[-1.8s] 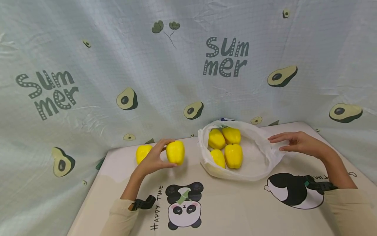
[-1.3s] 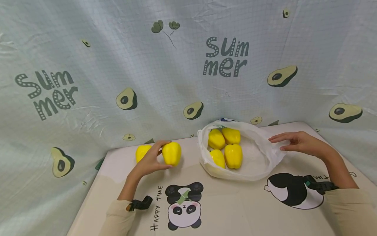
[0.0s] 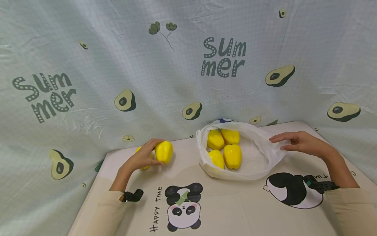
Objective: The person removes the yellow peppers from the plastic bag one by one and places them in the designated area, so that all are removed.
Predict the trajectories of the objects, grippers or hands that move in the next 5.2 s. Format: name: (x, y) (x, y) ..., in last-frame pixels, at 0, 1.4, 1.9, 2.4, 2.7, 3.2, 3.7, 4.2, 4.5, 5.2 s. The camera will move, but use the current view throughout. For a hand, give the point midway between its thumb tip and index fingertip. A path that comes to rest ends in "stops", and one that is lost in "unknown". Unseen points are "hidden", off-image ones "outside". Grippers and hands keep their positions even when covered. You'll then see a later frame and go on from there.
yellow bell pepper: (164, 152) (160, 152) (160, 152) (160, 150) (159, 149) (159, 152) (160, 153) (158, 155) stops

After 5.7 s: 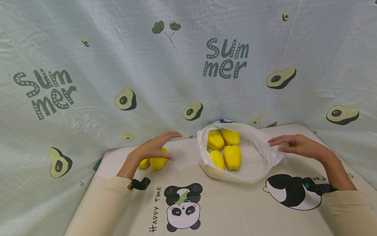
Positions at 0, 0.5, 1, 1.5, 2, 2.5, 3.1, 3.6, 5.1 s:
yellow bell pepper: (232, 157) (232, 157) (232, 157) (232, 157) (232, 157) (234, 155) (239, 155) (238, 156) (244, 154)
left hand: (177, 148) (185, 144) (194, 140) (210, 138) (225, 146) (231, 151) (244, 156) (242, 154) (245, 157)

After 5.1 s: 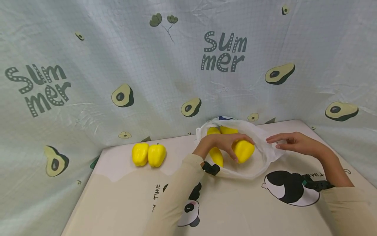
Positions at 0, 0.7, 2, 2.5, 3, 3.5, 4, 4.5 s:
yellow bell pepper: (243, 151) (244, 144) (235, 141) (234, 141) (228, 142) (222, 142) (212, 142) (205, 143)
left hand: (244, 153) (245, 145) (236, 142) (234, 143) (229, 144) (223, 143) (213, 143) (205, 144)
right hand: (269, 146) (268, 139) (265, 132) (267, 132) (269, 133) (272, 134) (271, 139) (266, 142)

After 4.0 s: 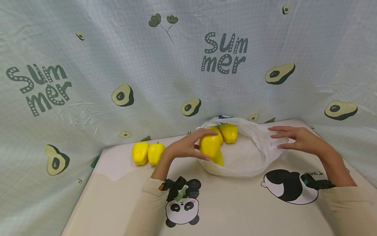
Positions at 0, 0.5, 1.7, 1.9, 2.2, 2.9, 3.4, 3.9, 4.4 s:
yellow bell pepper: (210, 146) (203, 146) (201, 146) (200, 145) (197, 144) (188, 145) (181, 145) (180, 146) (175, 148)
left hand: (211, 147) (204, 147) (202, 147) (201, 147) (198, 146) (188, 146) (181, 147) (179, 146) (175, 149)
right hand: (272, 144) (267, 147) (259, 149) stops

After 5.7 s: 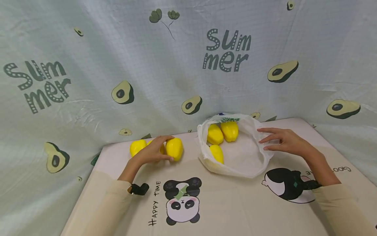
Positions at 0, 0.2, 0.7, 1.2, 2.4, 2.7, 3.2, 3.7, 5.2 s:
yellow bell pepper: (174, 149) (174, 149) (171, 149) (170, 150) (173, 151) (172, 153) (170, 155) stops
left hand: (172, 149) (172, 149) (169, 148) (169, 148) (170, 150) (170, 151) (169, 151) (177, 140) (212, 151)

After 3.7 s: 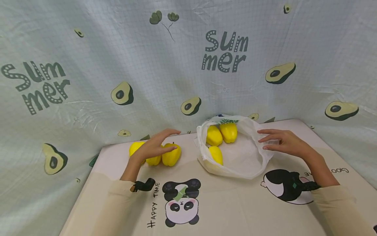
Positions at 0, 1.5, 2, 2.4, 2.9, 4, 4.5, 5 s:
yellow bell pepper: (216, 155) (217, 155) (225, 153) (229, 150) (230, 149) (237, 147) (235, 145) (226, 147)
left hand: (176, 141) (212, 152) (224, 154) (231, 149) (229, 147) (233, 147) (232, 146) (223, 148)

